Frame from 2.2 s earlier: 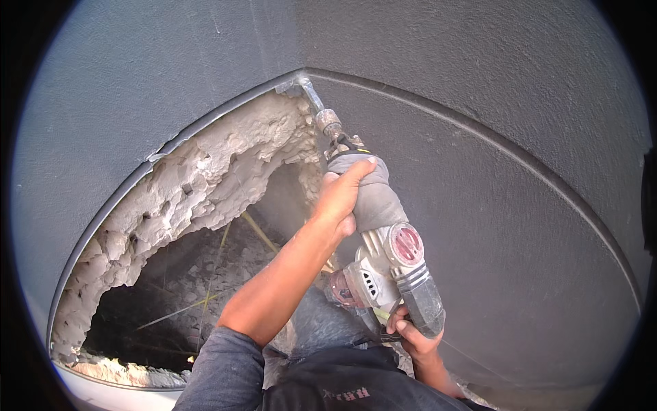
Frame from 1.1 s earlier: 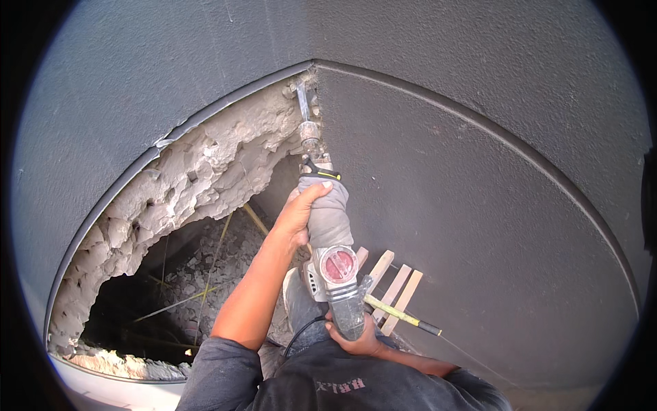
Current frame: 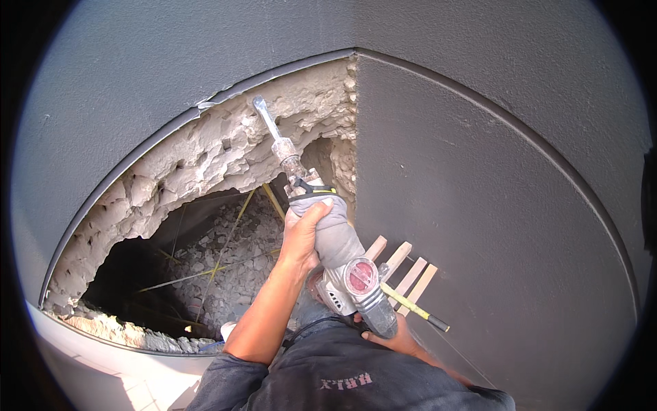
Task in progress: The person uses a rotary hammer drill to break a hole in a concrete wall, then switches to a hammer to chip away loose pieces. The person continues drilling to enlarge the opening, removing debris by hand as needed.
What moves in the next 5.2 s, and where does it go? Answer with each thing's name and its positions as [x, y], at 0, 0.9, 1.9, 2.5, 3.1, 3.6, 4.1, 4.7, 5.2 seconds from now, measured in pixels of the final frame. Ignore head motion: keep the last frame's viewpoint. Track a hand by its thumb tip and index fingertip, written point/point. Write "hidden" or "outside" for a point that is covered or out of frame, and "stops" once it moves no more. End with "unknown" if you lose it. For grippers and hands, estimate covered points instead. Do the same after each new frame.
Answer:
gray rotary hammer drill: [342, 253] [380, 237] [332, 274] [248, 347] [250, 355] [254, 350] [259, 359] stops
long thin trim strip: [199, 108] [199, 108] [199, 108] [130, 162] [113, 181] [164, 278] [257, 302] [283, 279] [264, 277]
left hand: [327, 203]/[324, 194] [361, 163]/[359, 160] [297, 238]/[288, 225] [207, 365]/[213, 349] [221, 379]/[224, 364] [221, 370]/[227, 354] [223, 378]/[228, 363] stops
right hand: [363, 336]/[362, 318] [398, 331]/[398, 317] [396, 340]/[394, 320] [291, 82]/[286, 62] [301, 78]/[297, 74] [344, 216]/[333, 210] [345, 248]/[343, 240] [345, 242]/[341, 236] [326, 242]/[325, 235]

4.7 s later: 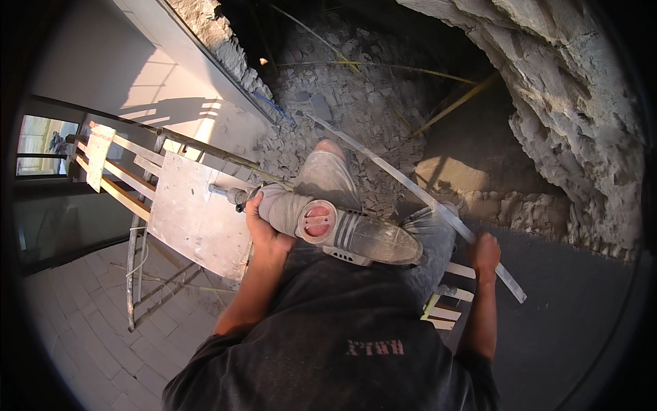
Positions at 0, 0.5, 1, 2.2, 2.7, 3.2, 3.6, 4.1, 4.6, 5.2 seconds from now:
gray rotary hammer drill: [318, 223] [318, 223] [319, 220] hidden [324, 214] [326, 207] [329, 207] [323, 213] [322, 210] [328, 198]
long thin trim strip: [416, 190] [411, 170] [409, 151] [396, 167] [347, 92] [384, 115] [378, 135] [285, 14] hidden hidden
right hand: [472, 247]/[478, 241] [472, 233]/[479, 228] [463, 227]/[474, 225] [456, 221]/[466, 220] [433, 164]/[442, 174] [465, 167]/[476, 168] [460, 187]/[468, 193] [331, 16]/outside [412, 180]/[402, 180] [394, 239]/[399, 227]

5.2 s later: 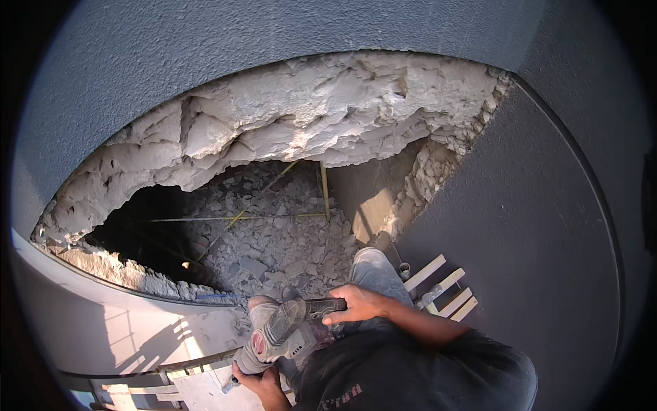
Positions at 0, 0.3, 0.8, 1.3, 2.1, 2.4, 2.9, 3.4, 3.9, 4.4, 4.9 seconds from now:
gray rotary hammer drill: [275, 335] [276, 332] [271, 334] [284, 349] [285, 350] [283, 350] [279, 346] [278, 344] [281, 340] [275, 350] [228, 382]
left hand: [234, 360]/[241, 345] [268, 357]/[240, 347] [231, 359]/[238, 346] [234, 371]/[242, 357] [231, 371]/[240, 363] [228, 372]/[238, 363] [229, 369]/[240, 357] [232, 362]/[243, 350] [235, 364]/[245, 347] [231, 372]/[238, 355] [168, 382]/[173, 370]
right hand: [327, 322]/[331, 309] [326, 324]/[328, 308] [325, 322]/[324, 304] [335, 328]/[336, 314] [335, 324]/[332, 312] [333, 322]/[330, 311] [333, 321]/[331, 311] [332, 321]/[330, 315] [337, 320]/[332, 310] [338, 325]/[334, 310] [317, 365]/[298, 350]

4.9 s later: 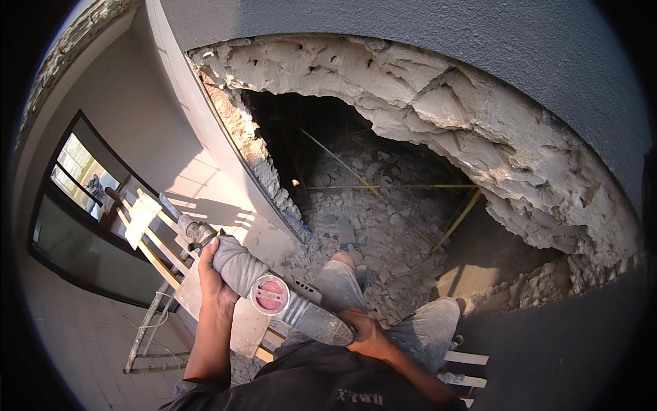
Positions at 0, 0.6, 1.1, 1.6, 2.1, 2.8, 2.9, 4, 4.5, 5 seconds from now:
gray rotary hammer drill: [262, 288] [251, 296] [325, 282] [412, 300] [427, 281] [439, 266] [439, 265] [343, 236] [398, 266] [422, 284]
left hand: [214, 240]/[228, 237] [195, 249]/[208, 247] [289, 227]/[302, 224] [422, 239]/[417, 230] [427, 213]/[425, 207] [433, 196]/[430, 198] [432, 195]/[428, 197] [316, 188]/[326, 191] [386, 194]/[389, 194] [413, 204]/[414, 201]
right hand: [337, 343]/[337, 320] [326, 343]/[323, 315] [363, 362]/[370, 344] [393, 376]/[398, 371] [409, 363]/[413, 360] [434, 346]/[437, 345] [433, 348]/[436, 345] [371, 317]/[374, 302] [399, 352]/[401, 349] [418, 369]/[419, 363]

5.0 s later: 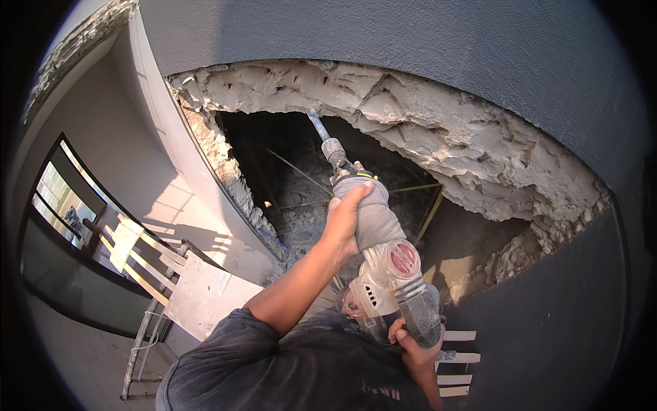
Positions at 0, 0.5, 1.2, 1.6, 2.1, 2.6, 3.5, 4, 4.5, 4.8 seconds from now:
gray rotary hammer drill: [386, 252] [365, 202] [362, 200] [362, 197] [347, 194] [353, 193] [353, 184] [346, 203] [349, 236] [342, 236]
left hand: [368, 186]/[371, 186] [347, 135]/[348, 144] [340, 130]/[343, 138] [339, 131]/[341, 139] [328, 124]/[335, 131] [334, 120]/[340, 128] [330, 121]/[337, 127] [328, 143]/[336, 150] [331, 177]/[342, 183] [325, 167]/[339, 172]
right hand: [400, 331]/[400, 327] [387, 278]/[391, 269] [379, 273]/[383, 271] [378, 273]/[382, 268] [351, 274]/[371, 257] [364, 258]/[378, 247] [367, 249]/[368, 244] [354, 281]/[354, 272] [349, 320]/[358, 307] [347, 322]/[356, 305]

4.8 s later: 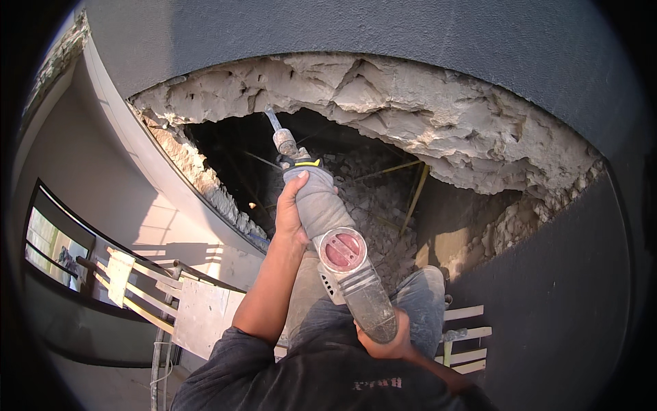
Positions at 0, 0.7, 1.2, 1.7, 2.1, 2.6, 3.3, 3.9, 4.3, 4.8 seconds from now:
gray rotary hammer drill: [334, 238] [315, 226] [314, 206] [307, 190] [301, 194] [293, 218] [266, 199] [274, 185] [270, 185] [268, 180]
left hand: [304, 169]/[318, 170] [284, 164]/[296, 166] [286, 139]/[292, 143] [276, 124]/[284, 129] [270, 122]/[278, 127] [263, 150]/[270, 149] [247, 125]/[257, 133] [249, 118]/[257, 122] [246, 113]/[256, 122] [243, 116]/[254, 122]
right hand: [355, 324]/[361, 306] [344, 319]/[343, 306] [346, 299]/[344, 292] [335, 281]/[332, 273] [322, 273]/[322, 263] [320, 310]/[313, 297] [284, 286]/[283, 279] [286, 265]/[288, 253] [276, 259]/[286, 244] [276, 260]/[285, 246]

